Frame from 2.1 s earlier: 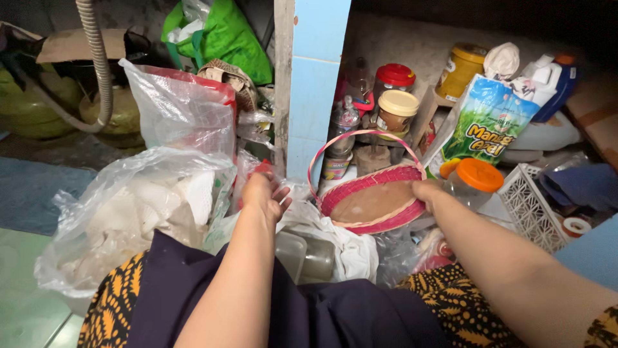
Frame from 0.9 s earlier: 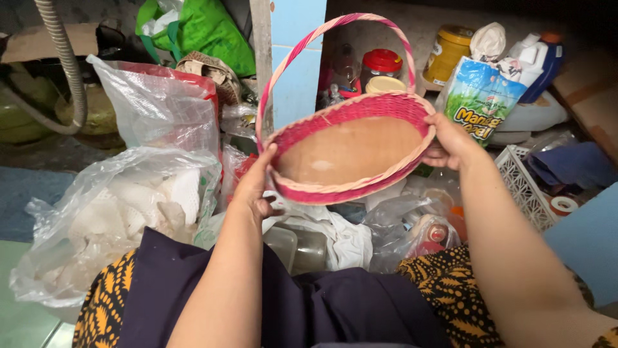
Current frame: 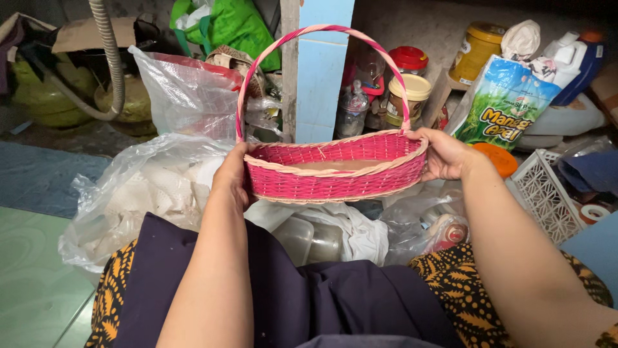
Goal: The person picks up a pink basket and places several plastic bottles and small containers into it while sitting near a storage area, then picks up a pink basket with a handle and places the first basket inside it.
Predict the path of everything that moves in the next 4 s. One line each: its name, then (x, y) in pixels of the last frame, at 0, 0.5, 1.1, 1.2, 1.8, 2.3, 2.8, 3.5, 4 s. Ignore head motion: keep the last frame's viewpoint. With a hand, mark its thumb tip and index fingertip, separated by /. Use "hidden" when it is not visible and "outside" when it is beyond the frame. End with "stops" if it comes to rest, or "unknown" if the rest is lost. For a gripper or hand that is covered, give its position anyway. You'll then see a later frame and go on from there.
pink wicker basket with handle: (334, 168) (294, 138) (223, 123) (223, 126) (316, 175) (360, 174) (359, 191) (351, 202) (354, 197)
clear rectangular plastic container: (295, 239) (295, 239) (277, 242) (276, 235) (273, 238) (273, 238) (273, 238) hidden hidden
left hand: (251, 144)/(262, 146) (208, 133)/(217, 136) (143, 146)/(153, 148) (146, 144)/(154, 148) (257, 145)/(243, 162) (357, 185)/(313, 191) (325, 185)/(324, 196) (328, 82)/(293, 84) (338, 88)/(284, 76)
right hand: (411, 134)/(397, 148) (370, 141)/(363, 154) (291, 225)/(302, 222) (287, 221)/(296, 219) (403, 119)/(397, 127) (384, 186)/(385, 196) (375, 177)/(380, 178) (353, 207)/(360, 219) (388, 147)/(385, 147)

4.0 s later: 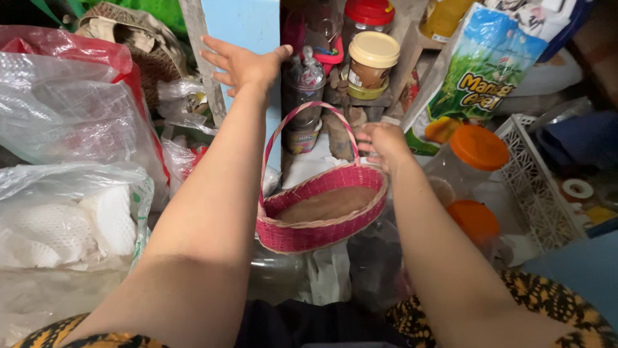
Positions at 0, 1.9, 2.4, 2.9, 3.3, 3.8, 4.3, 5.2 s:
pink plastic basket: (323, 53) (330, 46) (331, 41) (332, 35) (354, 55) (366, 115) (269, 267) outside
clear bottle with black cap and blue label: hidden hidden hidden hidden outside (400, 24) (266, 138) (140, 184)
clear bottle with blue cap: hidden hidden hidden hidden (336, 5) (341, 55) (239, 187) (126, 261)
clear tumbler with pink lid: hidden hidden hidden hidden (364, 55) (399, 133) (364, 236) (290, 304)
small clear bottle with green cap: hidden hidden hidden hidden (406, 78) (445, 145) (399, 211) (355, 242)
left hand: (287, 50)/(201, 38) (286, 57)/(203, 45) (289, 58)/(206, 45) (284, 54)/(202, 37) (263, 29)/(246, 40) (274, 70)/(278, 82) (245, 227)/(235, 207) (187, 323)/(107, 288)
right hand: (364, 128)/(361, 127) (340, 29)/(331, 31) unknown

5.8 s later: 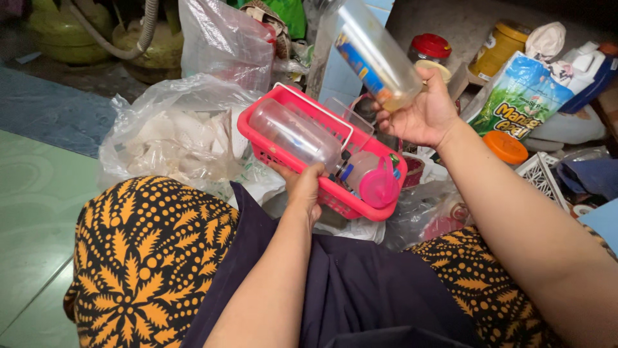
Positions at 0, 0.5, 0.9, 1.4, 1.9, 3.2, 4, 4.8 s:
pink plastic basket: (321, 157) (324, 160) (312, 158) (315, 157) (316, 160) (245, 126) (282, 149) (275, 158)
clear bottle with black cap and blue label: (369, 50) (350, 87) (312, 110) (312, 112) (316, 114) (235, 63) (283, 101) (275, 109)
clear bottle with blue cap: (297, 135) (300, 138) (286, 138) (286, 136) (290, 141) (220, 106) (261, 131) (252, 138)
clear tumbler with pink lid: (373, 181) (374, 184) (364, 176) (360, 175) (366, 179) (324, 124) (344, 165) (331, 179)
clear jar with yellow lid: (387, 72) (387, 72) (387, 72) (379, 77) (411, 72) (314, 209) (344, 233) (344, 233)
small clear bottle with green cap: (394, 160) (396, 164) (382, 154) (375, 151) (384, 157) hidden hidden (350, 159)
left hand: (322, 169)/(268, 163) (324, 172)/(271, 164) (313, 168)/(261, 162) (309, 167)/(260, 158) (315, 169)/(263, 165) (268, 133)/(201, 138) (292, 161)/(235, 163) (278, 172)/(224, 167)
right hand: (417, 65)/(374, 91) (387, 94)/(370, 100) (387, 74)/(385, 83) (370, 81)/(409, 78) (451, 68)/(423, 82) (334, 197)/(334, 199) (338, 110)/(347, 80) (300, 146)/(311, 105)

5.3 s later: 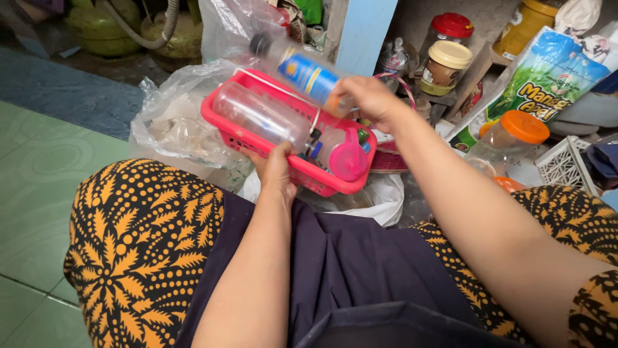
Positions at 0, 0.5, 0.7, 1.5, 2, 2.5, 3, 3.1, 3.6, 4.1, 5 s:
pink plastic basket: (288, 133) (240, 110) (206, 98) (136, 113) (170, 102) (204, 97) (241, 108) (250, 109) (258, 117) (256, 122) (274, 118)
clear bottle with black cap and blue label: (302, 73) (376, 124) (381, 124) (325, 134) (350, 134) (333, 176) stops
clear bottle with blue cap: (265, 117) (211, 108) (177, 96) (100, 118) (138, 105) (172, 99) (219, 104) (228, 104) (235, 100) (278, 51) (246, 108)
clear tumbler with pink lid: (343, 155) (307, 112) (287, 96) (226, 93) (257, 90) (284, 104) (315, 132) (328, 147) (329, 154) (324, 144) (334, 150)
clear flat plastic lid: hidden (256, 61) (231, 43) (138, 54) (178, 46) (224, 46) (271, 65) (279, 67) (287, 72) (294, 72) (305, 71)
small clear bottle with green cap: (362, 136) (320, 87) (295, 67) (223, 60) (257, 57) (293, 71) (328, 104) (329, 105) (334, 111) (339, 117) (355, 122)
white basket handle: (280, 89) (215, 69) (176, 53) (80, 69) (125, 58) (170, 48) (224, 59) (235, 61) (246, 67) (251, 77) (262, 65)
slim clear bottle with black cap: hidden hidden hidden (109, 88) (146, 76) (183, 70) hidden hidden hidden (248, 105) (256, 78)
left hand: (289, 147)/(240, 147) (252, 126)/(206, 131) (229, 115)/(176, 121) (172, 125)/(120, 137) (202, 119)/(149, 130) (228, 125)/(175, 121) (260, 135)/(196, 133) (267, 137)/(203, 133) (273, 141)/(211, 139) (269, 144)/(209, 141) (275, 146)/(236, 124)
right hand: (340, 91)/(337, 89) (404, 125)/(390, 130) (413, 122)/(401, 132) (348, 127)/(338, 140) (385, 129)/(366, 152) (366, 186)/(362, 165) (309, 96)/(310, 79) (293, 135)/(291, 98) (292, 138)/(299, 102) (346, 47)/(339, 65) (331, 87)/(336, 79)

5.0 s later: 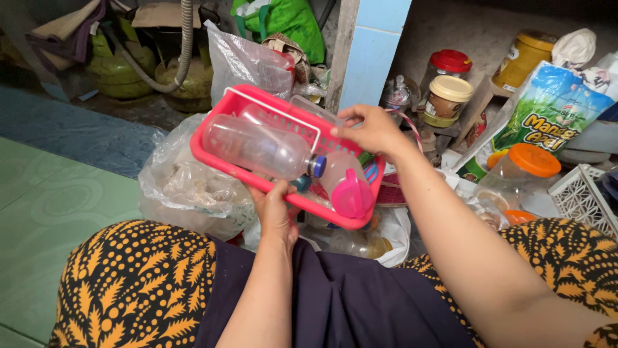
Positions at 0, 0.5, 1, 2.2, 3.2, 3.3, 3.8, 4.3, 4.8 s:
pink plastic basket: (287, 157) (295, 155) (213, 131) (236, 133) (252, 146) (259, 147) (262, 155) (249, 155) (209, 140)
clear bottle with blue cap: (261, 149) (272, 145) (190, 131) (209, 136) (233, 143) (241, 141) (239, 150) (226, 151) (185, 144)
clear tumbler with pink lid: (346, 186) (354, 187) (294, 143) (312, 148) (323, 171) (330, 177) (327, 177) (318, 171) (293, 153)
clear flat plastic lid: (317, 116) (321, 114) (360, 146) (323, 221) (333, 231) stops
small clear bottle with green cap: (365, 159) (333, 137) (302, 116) (322, 115) (335, 144) (341, 149) (350, 137) (368, 127) (333, 198)
white basket handle: (275, 109) (287, 108) (190, 93) (211, 93) (237, 103) (250, 103) (246, 115) (229, 115) (182, 103)
slim clear bottle with black cap: (270, 121) (279, 117) (184, 103) (206, 106) (230, 113) (243, 112) (236, 123) (221, 124) (173, 114)
left hand: (289, 183)/(251, 163) (297, 183)/(249, 165) (239, 157)/(177, 159) (256, 165)/(212, 158) (270, 176)/(208, 166) (273, 177)/(212, 166) (272, 180)/(217, 174) (263, 178)/(204, 177) (235, 168)/(171, 175)
right hand: (340, 126)/(345, 118) (346, 112)/(350, 111) (385, 130)/(385, 132) (322, 227)/(323, 222) (352, 140)/(344, 126) (349, 150)/(340, 136) (371, 121)/(367, 117) (386, 105)/(385, 116) (341, 190)/(341, 188)

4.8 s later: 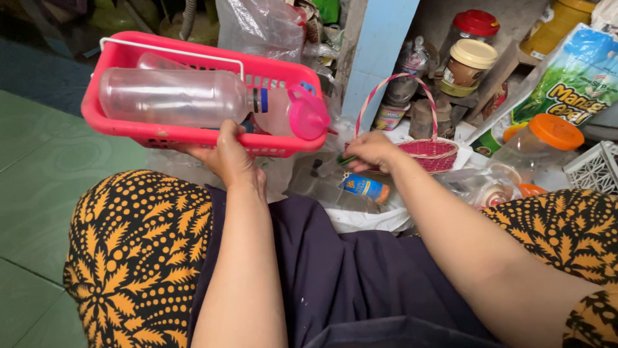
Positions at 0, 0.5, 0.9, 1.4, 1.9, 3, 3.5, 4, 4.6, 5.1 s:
pink plastic basket: (206, 95) (240, 98) (288, 118) (309, 128) (291, 115) (297, 44) (277, 8) (298, 62) (314, 86) (303, 78)
clear bottle with blue cap: (179, 98) (212, 96) (260, 105) (287, 110) (258, 104) (243, 6) outside (262, 35) (288, 47) outside
clear tumbler with pink lid: (296, 113) (319, 132) (348, 165) (364, 176) (349, 156) (333, 93) (327, 40) (342, 101) (352, 128) (337, 126)
white basket handle: (174, 50) (218, 46) (278, 65) (315, 44) (396, 31) hidden (311, 129) hidden hidden hidden
slim clear bottle with black cap: (164, 63) (206, 58) (266, 75) (298, 85) (270, 77) outside hidden hidden hidden (292, 54)
left hand: (233, 126)/(166, 132) (255, 134)/(204, 122) (288, 148)/(248, 125) (308, 157)/(262, 130) (282, 144)/(254, 126) (248, 51)/(252, 66) (237, 18)/(241, 27) (273, 72)/(258, 64) (289, 85)/(280, 78) (273, 88)/(271, 84)
right hand: (345, 156)/(345, 154) (325, 216)/(323, 207) (359, 81)/(359, 87) (350, 80)/(351, 80) (404, 66)/(402, 70) (333, 123)/(328, 124) (314, 108)/(310, 109) (396, 17)/(392, 18) (314, 63)/(323, 40) outside

